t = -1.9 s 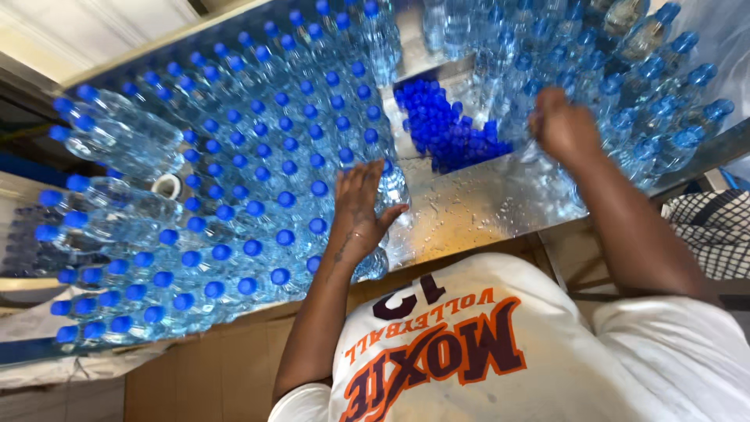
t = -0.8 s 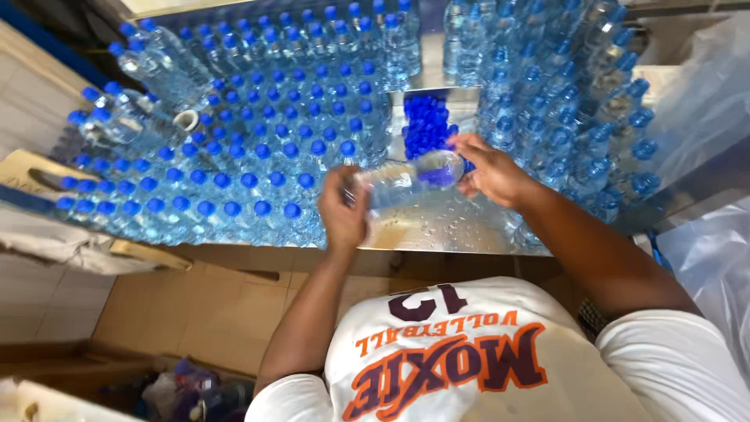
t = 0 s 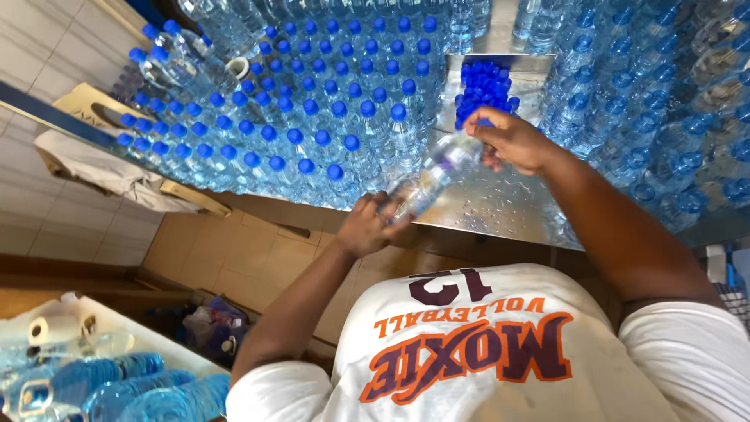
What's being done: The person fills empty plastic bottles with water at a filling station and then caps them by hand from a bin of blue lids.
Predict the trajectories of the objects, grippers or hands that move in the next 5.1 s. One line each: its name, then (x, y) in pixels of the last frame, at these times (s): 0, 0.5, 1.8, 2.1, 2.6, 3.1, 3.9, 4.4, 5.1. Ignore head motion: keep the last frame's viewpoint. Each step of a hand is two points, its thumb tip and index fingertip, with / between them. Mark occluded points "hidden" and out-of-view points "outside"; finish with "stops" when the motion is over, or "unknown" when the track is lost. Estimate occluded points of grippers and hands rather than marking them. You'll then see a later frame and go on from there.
clear plastic water bottle: (431, 178) (381, 179) (379, 192) stops
clear plastic water bottle: (527, 18) (527, 18) (527, 18) (527, 18) (533, 4) (474, 9) (372, 154) (395, 191) (383, 202)
blue bottle cap: (482, 125) (393, 151) (371, 173) stops
blue bottle cap: hidden hidden hidden hidden hidden outside (462, 80) (442, 146) (374, 183)
left hand: (407, 225)/(414, 211) (372, 182)/(367, 155) (416, 122)/(411, 97) (407, 125)/(403, 101) (400, 125)/(394, 100) (360, 105)/(359, 93) (301, 146)/(315, 149) (365, 245)/(357, 236) (370, 233)/(390, 224)
right hand: (473, 129)/(468, 127) (379, 162)/(389, 143) (453, 92)/(451, 88) (474, 87)/(477, 82) outside outside (416, 134)/(414, 126) (432, 133)/(430, 147) (365, 195)/(363, 182)

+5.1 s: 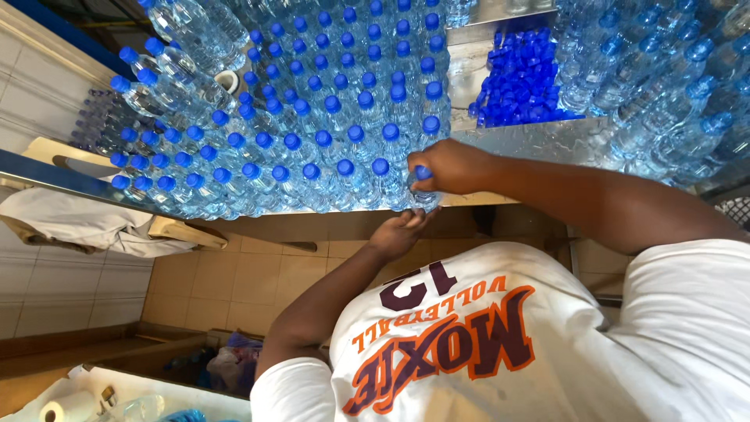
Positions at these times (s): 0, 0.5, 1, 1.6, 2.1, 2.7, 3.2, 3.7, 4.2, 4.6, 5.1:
clear plastic water bottle: outside outside outside outside outside (507, 4) (454, 95) (430, 130) (465, 99) (522, 5) outside
blue bottle cap: hidden hidden hidden hidden hidden outside (530, 37) (493, 99) (547, 45) outside outside
left hand: (411, 229)/(430, 215) (421, 217)/(437, 203) (448, 150)/(439, 112) (448, 158)/(445, 113) (422, 98)/(406, 56) (376, 80)/(369, 63) (397, 132)/(394, 109) (376, 132)/(383, 134) (414, 135)/(404, 111) (467, 158)/(456, 99) (461, 156)/(439, 95)
right hand: (416, 188)/(410, 175) (447, 196)/(446, 175) (459, 125)/(459, 119) (466, 100)/(461, 107) outside outside (527, 44)/(500, 35) (483, 77)/(474, 85) (527, 35)/(491, 81) (477, 42)/(498, 26) outside

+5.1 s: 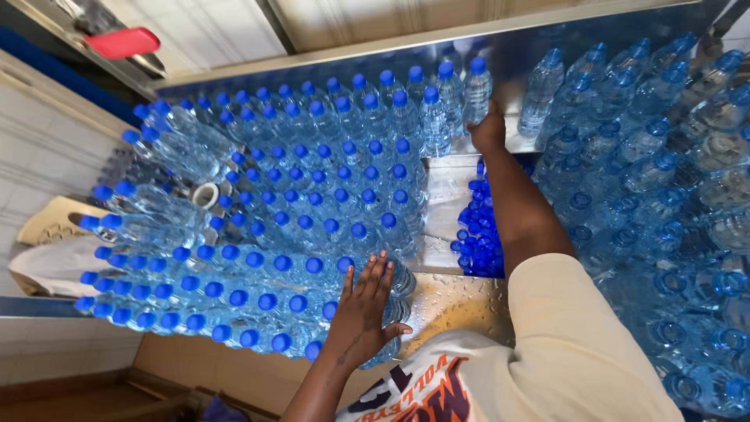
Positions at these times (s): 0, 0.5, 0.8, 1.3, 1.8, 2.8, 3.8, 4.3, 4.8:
clear plastic water bottle: (540, 95) (540, 95) (553, 83) (513, 115) (400, 318) (354, 373) (484, 134) (470, 123) (470, 123)
blue bottle cap: hidden hidden hidden hidden hidden (432, 409) (491, 111) (472, 90) (472, 90)
left hand: (414, 328)/(393, 264) (415, 329)/(397, 265) (413, 330)/(401, 266) (413, 338)/(401, 275) (296, 309)/(336, 270) (302, 326)/(318, 322) (414, 335)/(404, 277) (409, 325)/(394, 272) (415, 328)/(403, 275)
right hand: (463, 124)/(491, 94) (473, 170)/(472, 172) (525, 69)/(534, 56) (522, 84)/(525, 73) (481, 252)/(471, 250) (429, 379)/(432, 340) (458, 146)/(491, 132) (484, 160)/(489, 154) (487, 160)/(488, 155)

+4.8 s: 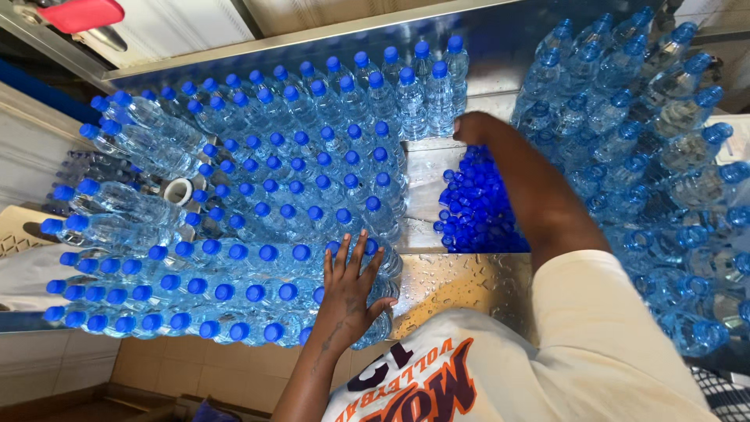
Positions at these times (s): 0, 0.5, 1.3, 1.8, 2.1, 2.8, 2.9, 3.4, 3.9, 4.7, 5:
clear plastic water bottle: (537, 86) (533, 91) (446, 293) (456, 300) (459, 302) (455, 304) (454, 305) (467, 242) (558, 68) (519, 121) (474, 237)
left hand: (398, 299)/(384, 250) (405, 301)/(393, 254) (472, 330)/(429, 265) (483, 311)/(464, 274) (484, 310)/(463, 276) (478, 316)/(459, 271) (479, 312)/(463, 272) (492, 273)/(462, 228) (609, 87)/(544, 63) (569, 132)/(494, 91) (525, 264)/(477, 209)
right hand: (458, 138)/(458, 133) (537, 59)/(536, 46) (441, 273)/(450, 272) (420, 273)/(418, 274) (426, 275)/(423, 274) (423, 278)/(418, 279) (423, 279)/(418, 281) (463, 156)/(467, 181) outside (526, 20)/(526, 15) (471, 207)/(480, 198)

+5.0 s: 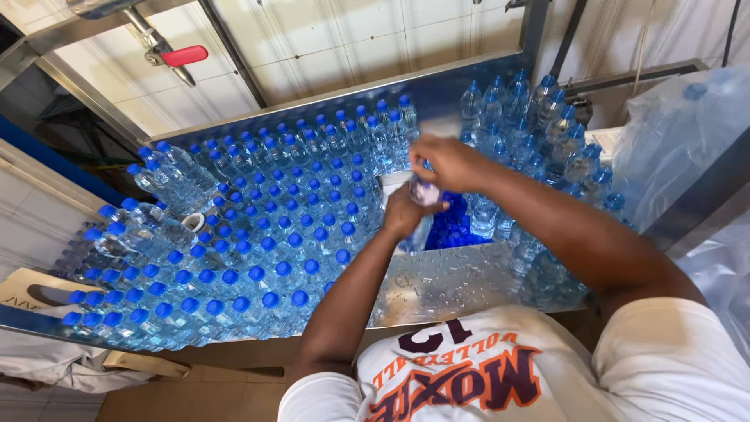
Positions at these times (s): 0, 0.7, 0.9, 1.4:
clear plastic water bottle: (422, 202) (390, 234) (374, 249) (382, 281)
blue bottle cap: hidden (447, 220) (426, 227) hidden
left hand: (455, 210)/(424, 188) (344, 229)/(346, 224) (316, 240)/(332, 248) (372, 341)/(366, 324)
right hand: (412, 169)/(418, 165) (437, 202)/(434, 192) (420, 236)/(432, 219) (408, 239)/(409, 252)

